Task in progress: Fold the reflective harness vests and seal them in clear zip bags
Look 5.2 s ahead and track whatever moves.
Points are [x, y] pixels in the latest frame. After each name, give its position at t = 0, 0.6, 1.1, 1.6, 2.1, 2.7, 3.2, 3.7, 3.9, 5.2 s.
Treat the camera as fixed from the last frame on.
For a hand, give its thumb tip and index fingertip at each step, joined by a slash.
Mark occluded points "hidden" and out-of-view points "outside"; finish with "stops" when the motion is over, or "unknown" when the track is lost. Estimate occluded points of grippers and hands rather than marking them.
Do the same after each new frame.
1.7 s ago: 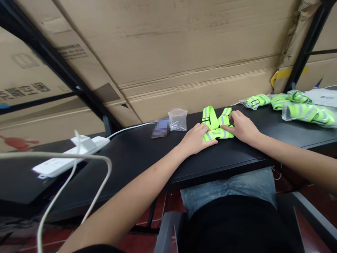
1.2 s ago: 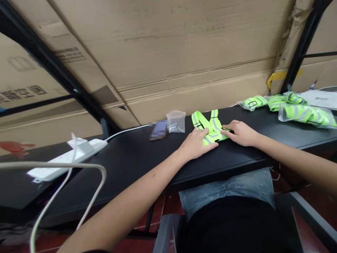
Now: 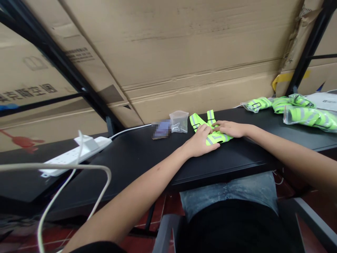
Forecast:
neon green reflective harness vest: [212, 131] [210, 130] [212, 127] [213, 129] [215, 126] [216, 128] [214, 127] [217, 126] [218, 128] [217, 112]
left hand: [219, 145]/[213, 137] [216, 143]/[212, 136] [212, 139]/[210, 132] [207, 125]/[203, 126] [215, 137]/[207, 131] [214, 121]/[209, 126] [218, 131]/[210, 130] [217, 120]/[210, 124] [216, 121]/[213, 119] [219, 110]/[218, 115]
right hand: [218, 129]/[211, 133] [218, 132]/[212, 128] [224, 133]/[219, 127] [216, 125]/[214, 128] [218, 136]/[221, 129] [222, 122]/[222, 125] [220, 127]/[219, 127] [218, 121]/[227, 124] [217, 119]/[222, 120] [218, 101]/[208, 108]

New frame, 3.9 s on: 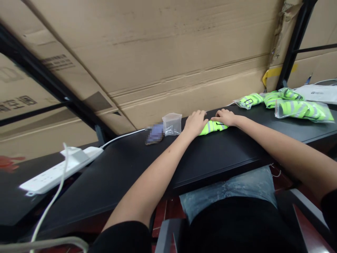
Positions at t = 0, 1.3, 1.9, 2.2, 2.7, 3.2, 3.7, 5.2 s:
neon green reflective harness vest: [212, 127] [209, 112] [209, 111] [212, 112] [221, 109] [229, 107] [225, 113] [220, 129]
clear zip bag: [172, 124] [172, 124] [172, 124] [172, 124] [179, 123] [201, 122] [201, 121] [197, 128]
left hand: [209, 120]/[206, 119] [211, 109]/[211, 114] [214, 111]/[207, 106] [213, 109]/[206, 106] [188, 124]/[182, 114] [201, 118]/[197, 123] [208, 130]/[200, 108] [220, 135]/[214, 122]
right hand: [210, 118]/[216, 119] [208, 100]/[200, 108] [212, 96]/[211, 111] [215, 92]/[214, 108] [221, 88]/[226, 103] [227, 86]/[232, 102] [214, 98]/[228, 108] [214, 124]/[212, 117]

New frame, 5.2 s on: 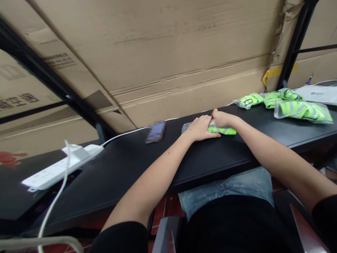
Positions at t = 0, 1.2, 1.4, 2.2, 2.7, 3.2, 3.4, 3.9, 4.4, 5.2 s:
neon green reflective harness vest: [220, 129] [223, 127] [223, 127] [220, 123] [215, 121] [199, 124] [198, 122] [200, 126] [210, 126] [204, 124]
clear zip bag: [197, 128] [200, 132] [199, 132] [196, 130] [194, 127] [198, 126] [194, 123] [196, 124] [207, 123] [201, 122]
left hand: [220, 135]/[214, 121] [231, 130]/[217, 125] [229, 130]/[217, 125] [228, 129]/[216, 116] [221, 127]/[213, 112] [218, 127]/[219, 114] [212, 126]/[214, 112] [202, 107]/[199, 96] [202, 102]/[201, 96] [196, 101]/[192, 97]
right hand: [214, 123]/[212, 117] [219, 109]/[217, 114] [225, 100]/[222, 108] [220, 120]/[225, 118] [214, 121]/[218, 116] [216, 122]/[213, 120] [213, 119]/[205, 118] [203, 107]/[205, 108] [213, 93]/[216, 102] [217, 103]/[219, 104]

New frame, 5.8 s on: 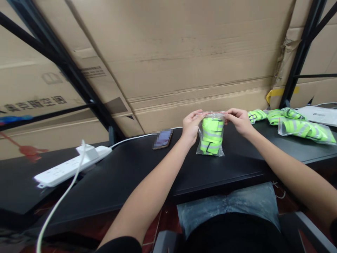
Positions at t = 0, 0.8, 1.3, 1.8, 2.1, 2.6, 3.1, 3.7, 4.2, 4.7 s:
neon green reflective harness vest: [212, 135] [216, 134] [217, 136] [217, 136] [219, 136] [212, 134] [207, 135] stops
clear zip bag: [211, 134] [216, 132] [216, 134] [216, 134] [218, 134] [212, 132] [207, 133] stops
left hand: [207, 114]/[203, 111] [203, 114]/[203, 115] [207, 114]/[208, 118] [207, 113]/[207, 116] [208, 114]/[208, 116] [206, 112]/[207, 113] [203, 111]/[203, 114] [206, 113]/[207, 115] stops
right hand: [223, 115]/[225, 118] [226, 113]/[228, 116] [225, 115]/[226, 117] [226, 116]/[228, 119] [226, 116]/[229, 118] [207, 115]/[208, 115] [205, 113]/[208, 115] [208, 116]/[210, 117] [209, 117]/[210, 118] [210, 117]/[211, 117]

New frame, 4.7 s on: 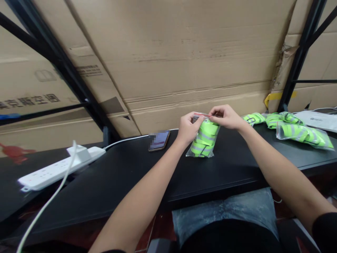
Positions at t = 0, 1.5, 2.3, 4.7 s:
neon green reflective harness vest: [205, 138] [203, 137] [205, 135] [254, 125]
clear zip bag: [204, 136] [202, 135] [205, 133] [254, 126]
bagged neon green reflective vest: [274, 120] [274, 120] [274, 120] [285, 119]
left hand: [206, 116]/[206, 118] [203, 117]/[200, 117] [203, 115]/[201, 115] [230, 152]/[230, 152]
right hand: [209, 120]/[210, 120] [210, 117]/[214, 119] [204, 117]/[219, 119] [268, 122]/[266, 120]

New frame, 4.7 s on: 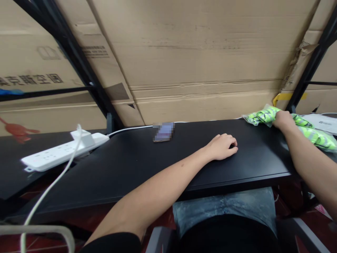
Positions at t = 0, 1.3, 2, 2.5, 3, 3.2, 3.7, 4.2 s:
bagged neon green reflective vest: [292, 121] [226, 120] [215, 122] [205, 122] [210, 124] [212, 125] [211, 124] [210, 128]
left hand: [238, 149]/[236, 149] [213, 117]/[215, 119] [218, 131]/[216, 133] [215, 130]/[215, 134] [216, 126]/[214, 128] [212, 125]/[212, 120] [208, 124]/[198, 110] [208, 122]/[202, 119]
right hand: [276, 122]/[273, 120] [239, 111]/[240, 111] [219, 127]/[219, 128] [216, 126]/[215, 128] [225, 126]/[224, 124] [221, 124]/[219, 123] [219, 127]/[220, 129] [223, 124]/[224, 127]

